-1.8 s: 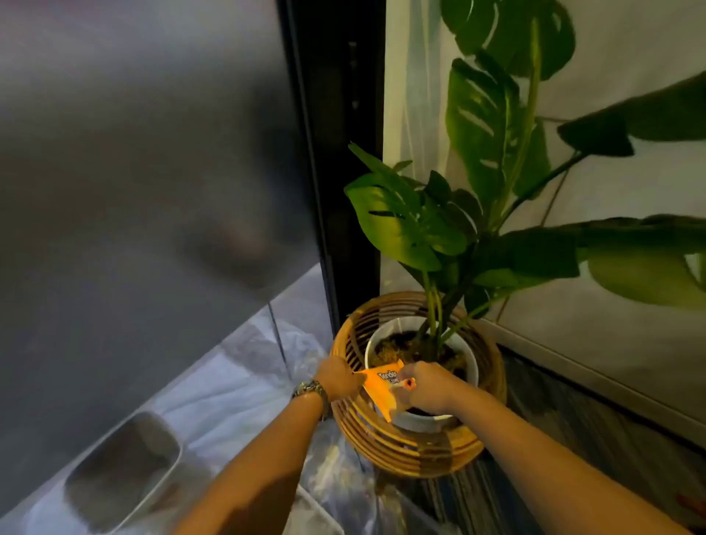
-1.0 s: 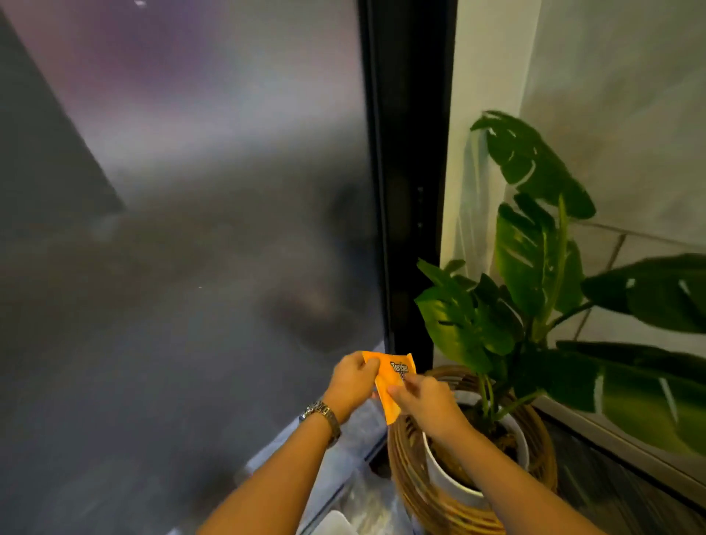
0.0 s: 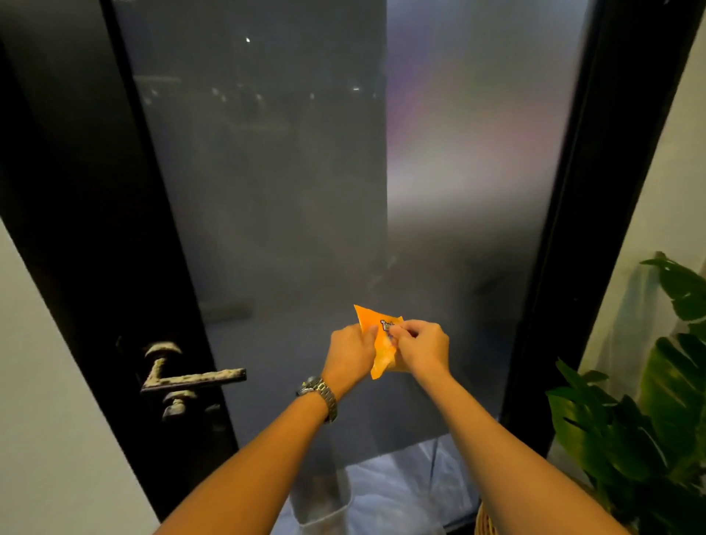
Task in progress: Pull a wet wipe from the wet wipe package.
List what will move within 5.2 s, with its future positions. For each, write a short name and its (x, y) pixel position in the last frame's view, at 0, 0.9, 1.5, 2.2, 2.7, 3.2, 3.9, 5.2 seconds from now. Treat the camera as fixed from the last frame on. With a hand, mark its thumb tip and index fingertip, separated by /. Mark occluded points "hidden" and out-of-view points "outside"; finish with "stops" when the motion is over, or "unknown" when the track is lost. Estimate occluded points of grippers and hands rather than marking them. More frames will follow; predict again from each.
orange wet wipe package: (382, 340) (356, 338) (348, 334) (348, 328) (347, 329) (352, 333) (357, 344) (501, 437)
white wet wipe: hidden hidden hidden hidden hidden (335, 304) hidden (446, 455)
left hand: (373, 322)/(367, 352) (345, 328)/(344, 327) (341, 322)/(335, 323) (340, 302)/(333, 311) (342, 314)/(337, 309) (320, 288)/(324, 299) (371, 325)/(339, 309) (462, 437)/(460, 440)
right hand: (397, 327)/(391, 332) (382, 305)/(375, 311) (369, 301)/(361, 304) (344, 306)/(350, 293) (366, 307)/(361, 302) (380, 312)/(369, 310) (382, 317)/(364, 319) (540, 455)/(534, 438)

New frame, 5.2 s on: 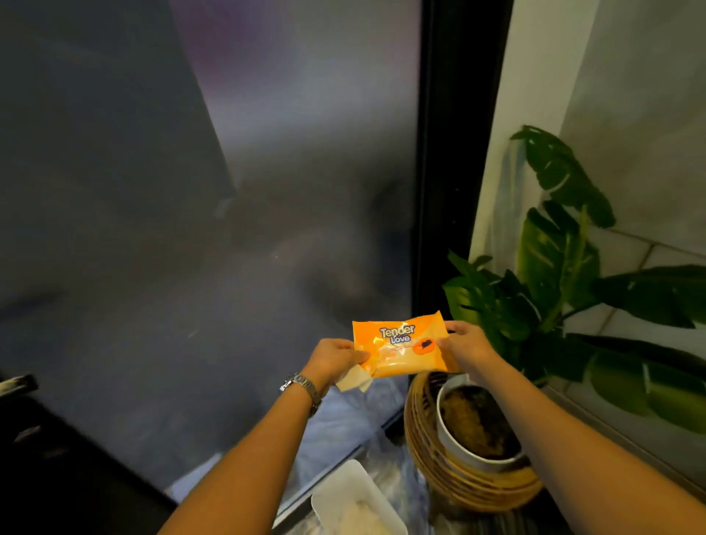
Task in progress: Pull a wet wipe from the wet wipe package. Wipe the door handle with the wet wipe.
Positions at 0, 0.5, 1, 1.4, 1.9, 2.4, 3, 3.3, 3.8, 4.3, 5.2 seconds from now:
orange wet wipe package: (402, 346) (440, 407) (437, 421) (449, 426) (449, 426) hidden hidden hidden hidden hidden hidden
white wet wipe: (354, 381) (409, 426) (415, 434) (392, 377) (282, 305) (100, 326) outside outside outside outside outside
left hand: (367, 358)/(366, 361) (408, 411)/(408, 412) (418, 424)/(411, 421) (386, 368)/(390, 363) (270, 290)/(275, 293) (86, 298)/(115, 301) outside outside outside outside outside
right hand: (443, 349)/(436, 334) (466, 408)/(465, 390) (448, 441)/(456, 421) (397, 361)/(394, 373) (312, 294)/(299, 284) (122, 285)/(81, 287) outside outside outside outside outside

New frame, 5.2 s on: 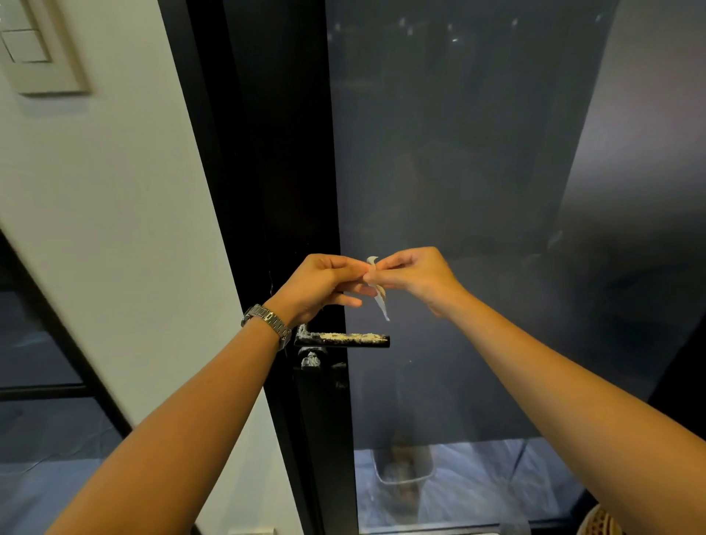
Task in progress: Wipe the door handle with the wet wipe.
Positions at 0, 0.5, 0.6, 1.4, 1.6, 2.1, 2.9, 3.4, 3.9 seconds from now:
white wet wipe: (378, 291) (374, 293) (375, 289) (376, 286) (377, 287) (371, 292) (372, 283) (350, 262) (345, 261)
left hand: (367, 269)/(378, 272) (370, 269)/(374, 274) (366, 266)/(373, 273) (378, 265)/(375, 268) (385, 265)/(372, 267) (372, 267)/(366, 276) (361, 268)/(361, 267) (304, 244)/(311, 242) (339, 238)/(335, 264)
right hand: (364, 276)/(371, 272) (373, 268)/(371, 270) (374, 267)/(372, 268) (376, 264)/(375, 267) (375, 261)/(377, 265) (372, 257)/(370, 264) (369, 262)/(373, 271) (388, 251)/(381, 252) (382, 235)/(361, 241)

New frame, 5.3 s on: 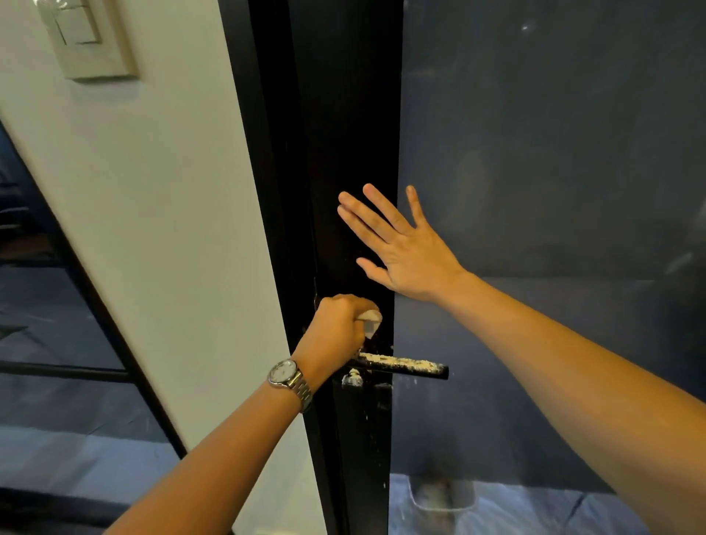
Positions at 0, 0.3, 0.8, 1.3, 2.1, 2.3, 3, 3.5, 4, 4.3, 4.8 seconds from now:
white wet wipe: (371, 322) (369, 319) (371, 319) (346, 321) (369, 320) (379, 331) (336, 332) (335, 369) (370, 320) (360, 324) (322, 316)
left hand: (357, 311)/(375, 308) (365, 308)/(364, 303) (369, 310)/(364, 305) (350, 314)/(348, 306) (360, 321)/(364, 311) (367, 338)/(372, 330) (339, 309)/(341, 306) (331, 326)/(326, 317) (368, 316)/(374, 315) (356, 316)/(366, 307) (323, 290)/(319, 304)

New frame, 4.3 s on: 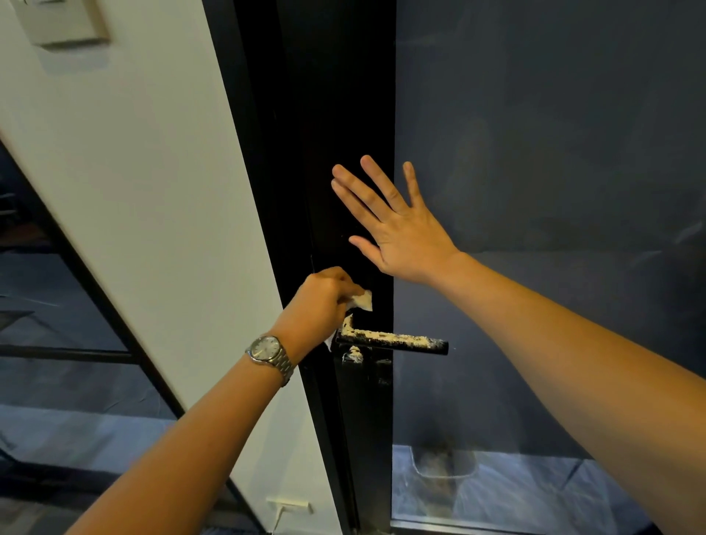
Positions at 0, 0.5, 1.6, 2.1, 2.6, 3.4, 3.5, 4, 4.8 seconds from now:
white wet wipe: (359, 301) (318, 294) (361, 307) (374, 310) (381, 310) (360, 305) (363, 307) (358, 328) (355, 327)
left hand: (354, 293)/(364, 284) (318, 267)/(315, 282) (350, 283)/(345, 307) (379, 333)/(363, 333) (371, 289)/(370, 289) (353, 309)/(349, 307) (355, 309)/(348, 312) (359, 320)/(349, 326) (359, 311)/(356, 314)

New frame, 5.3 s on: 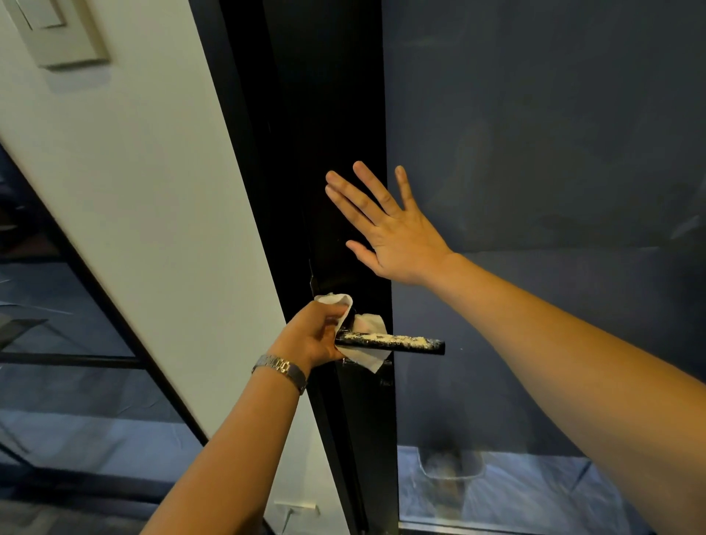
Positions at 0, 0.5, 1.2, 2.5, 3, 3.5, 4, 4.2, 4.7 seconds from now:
white wet wipe: (360, 334) (363, 312) (354, 311) (375, 348) (406, 360) (393, 353) (414, 359) (432, 354) (446, 350)
left hand: (352, 310)/(356, 313) (365, 305)/(344, 309) (343, 305)/(336, 314) (369, 328)/(374, 319) (406, 340)/(398, 328) (389, 338)/(399, 322) (410, 340)/(412, 329) (418, 348)/(434, 324) (442, 328)/(441, 321)
right hand: (347, 236)/(334, 182) (348, 235)/(334, 183) (346, 236)/(333, 184) (346, 236)/(332, 183) (348, 237)/(332, 185) (354, 238)/(334, 191) (430, 247)/(398, 247) (475, 277)/(441, 275) (468, 390)/(467, 397)

